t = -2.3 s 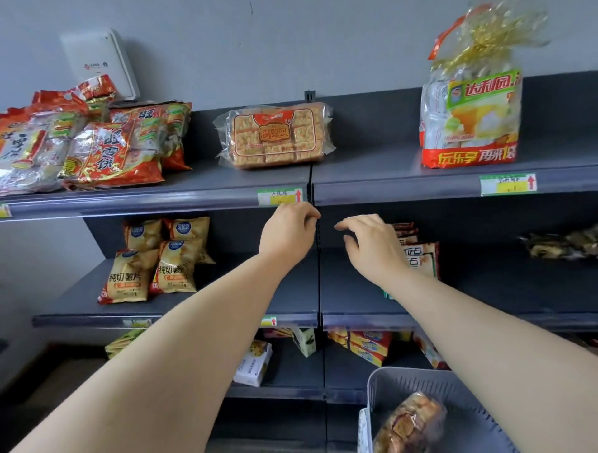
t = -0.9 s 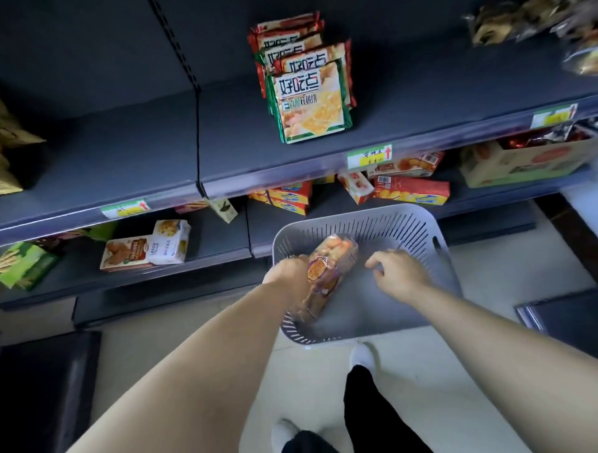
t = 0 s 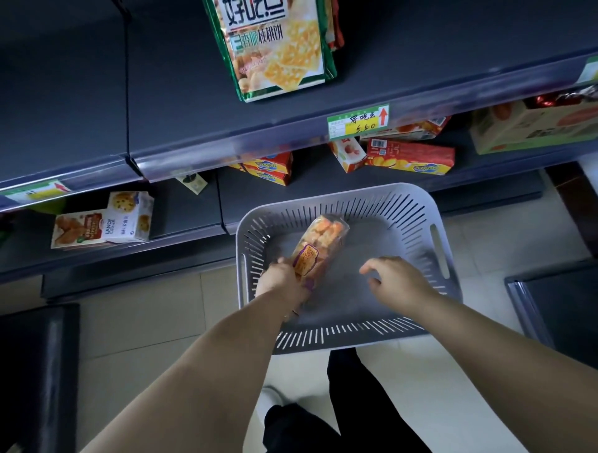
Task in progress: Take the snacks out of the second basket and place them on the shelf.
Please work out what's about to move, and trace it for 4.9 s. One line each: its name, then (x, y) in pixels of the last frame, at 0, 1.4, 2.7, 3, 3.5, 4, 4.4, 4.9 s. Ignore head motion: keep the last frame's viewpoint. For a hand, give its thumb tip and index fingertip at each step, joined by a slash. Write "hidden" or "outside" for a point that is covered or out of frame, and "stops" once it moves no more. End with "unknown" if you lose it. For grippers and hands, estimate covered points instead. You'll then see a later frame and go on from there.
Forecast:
clear pastry pack with purple label: (310, 258) outside hidden hidden hidden hidden hidden hidden
left hand: (309, 286)/(284, 267) outside unknown
right hand: (371, 275)/(361, 268) (54, 408)/(174, 259) unknown

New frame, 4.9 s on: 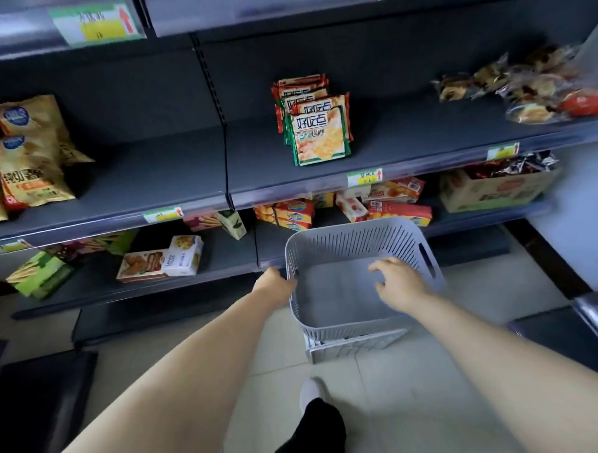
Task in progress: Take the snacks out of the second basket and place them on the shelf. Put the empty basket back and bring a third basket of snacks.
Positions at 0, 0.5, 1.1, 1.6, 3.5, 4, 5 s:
gray plastic basket: (360, 278) (359, 274) (326, 292) (229, 442) hidden hidden hidden
left hand: (296, 279)/(285, 283) (300, 307)/(297, 312) (259, 358)/(272, 359) outside unknown
right hand: (378, 279)/(369, 263) (367, 303)/(363, 293) (351, 303)/(340, 295) (297, 373)/(266, 327) unknown

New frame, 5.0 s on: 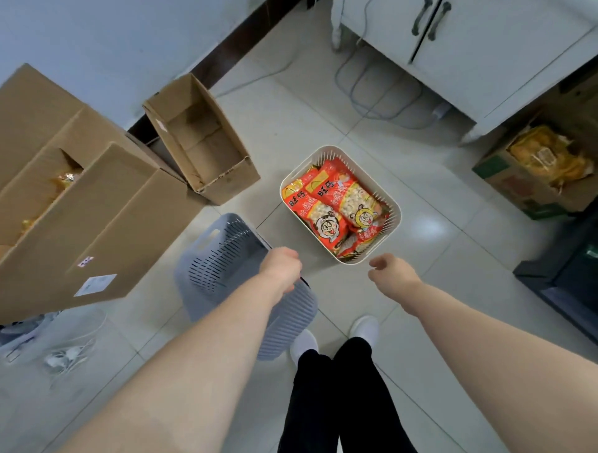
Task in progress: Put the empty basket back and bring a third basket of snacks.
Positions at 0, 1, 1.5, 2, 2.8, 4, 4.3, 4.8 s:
cream plastic basket: (340, 205) (348, 215) (372, 245) (384, 266) (571, 331) hidden hidden hidden
left hand: (294, 266)/(301, 260) (312, 216)/(301, 201) (328, 228)/(327, 220) (334, 247)/(332, 240) (515, 231)/(502, 218) unknown
right hand: (374, 271)/(372, 263) (379, 262)/(379, 262) (409, 265)/(426, 261) (436, 286)/(450, 280) outside unknown

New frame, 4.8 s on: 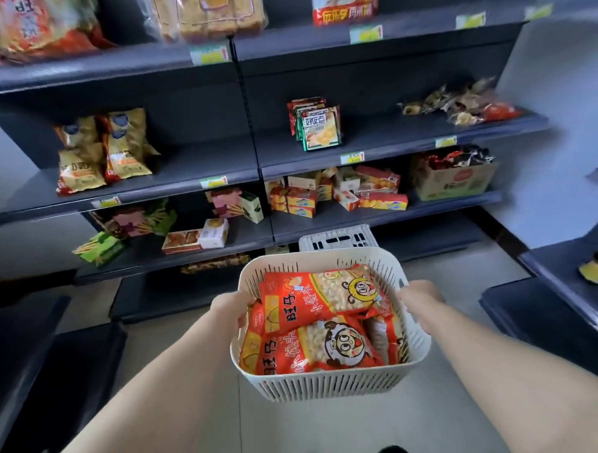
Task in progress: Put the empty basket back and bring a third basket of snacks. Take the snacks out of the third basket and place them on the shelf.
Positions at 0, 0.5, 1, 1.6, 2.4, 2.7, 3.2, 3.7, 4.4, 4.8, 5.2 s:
cream plastic basket: (329, 322) (344, 251) (346, 239) stops
red snack bag with bee cartoon: (320, 295) (320, 295) (320, 295) (320, 295) (339, 212) (340, 210) (334, 204) (338, 200) (359, 192) (363, 204) (365, 201)
red snack bag with cow cartoon: (310, 346) (310, 346) (310, 346) (310, 346) (310, 346) (310, 346) (310, 346) (310, 346) (310, 346) (331, 326) (325, 307)
left hand: (252, 299)/(253, 306) (293, 227)/(292, 231) (311, 221)/(306, 226) (298, 204)/(300, 205) (319, 218)/(319, 217) (325, 223)/(325, 221) (340, 198)/(347, 215) (337, 203)/(332, 205) (319, 219)/(319, 223) (317, 231)/(315, 228) (315, 206)/(316, 208)
right hand: (405, 295)/(402, 297) (398, 218)/(396, 218) (383, 207)/(387, 209) (381, 203)/(379, 196) (367, 212)/(357, 195) (372, 203)/(348, 201) (362, 201)/(346, 203) (356, 189)/(355, 186) (377, 202)/(376, 192) (379, 214)/(380, 205) (380, 210)/(382, 202)

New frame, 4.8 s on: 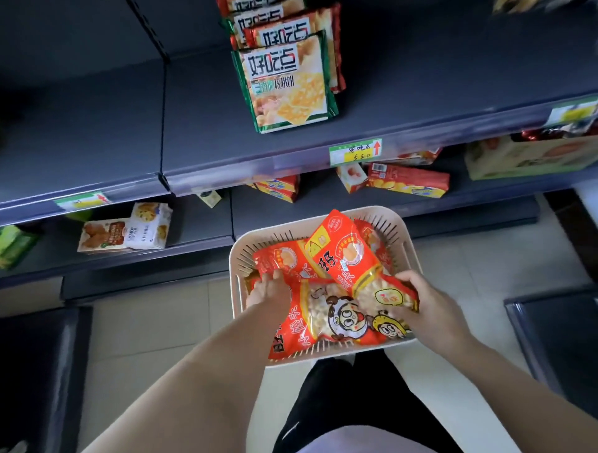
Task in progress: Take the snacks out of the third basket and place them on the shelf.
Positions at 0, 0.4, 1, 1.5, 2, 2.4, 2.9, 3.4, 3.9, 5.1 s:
red snack bag with bee cartoon: (360, 273) (364, 268) (375, 264) (384, 257) (412, 266) (568, 286) outside hidden hidden hidden
red snack bag with cow cartoon: (316, 316) (308, 304) (298, 261) (304, 253) (317, 253) (414, 258) outside hidden hidden hidden
left hand: (277, 290)/(279, 273) (272, 255)/(277, 252) (315, 291)/(309, 293) (317, 270)/(304, 271) (317, 279)/(299, 261) (412, 287)/(400, 278) outside unknown
right hand: (386, 306)/(392, 282) (387, 303)/(396, 276) (385, 301)/(402, 277) (392, 296)/(408, 272) (421, 307)/(435, 279) (555, 329)/(584, 303) outside unknown

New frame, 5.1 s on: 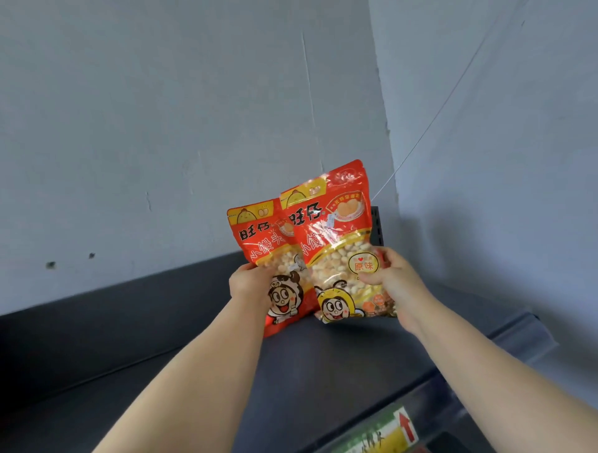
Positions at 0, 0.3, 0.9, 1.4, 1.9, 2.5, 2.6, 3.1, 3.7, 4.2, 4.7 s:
red snack bag with bee cartoon: (336, 245) (325, 260) (311, 265) (305, 272) (308, 282) (308, 282) (308, 282) hidden hidden hidden hidden
red snack bag with cow cartoon: (271, 262) (271, 262) (268, 262) (260, 272) (259, 289) (259, 289) (259, 289) (259, 289) hidden hidden hidden
left hand: (273, 270)/(271, 263) (270, 272)/(268, 278) (274, 293)/(267, 291) (247, 313)/(240, 309) (134, 412)/(153, 365) unknown
right hand: (356, 275)/(363, 251) (339, 279)/(345, 262) (338, 263)/(348, 250) (314, 297)/(321, 283) (264, 416)/(275, 374) outside unknown

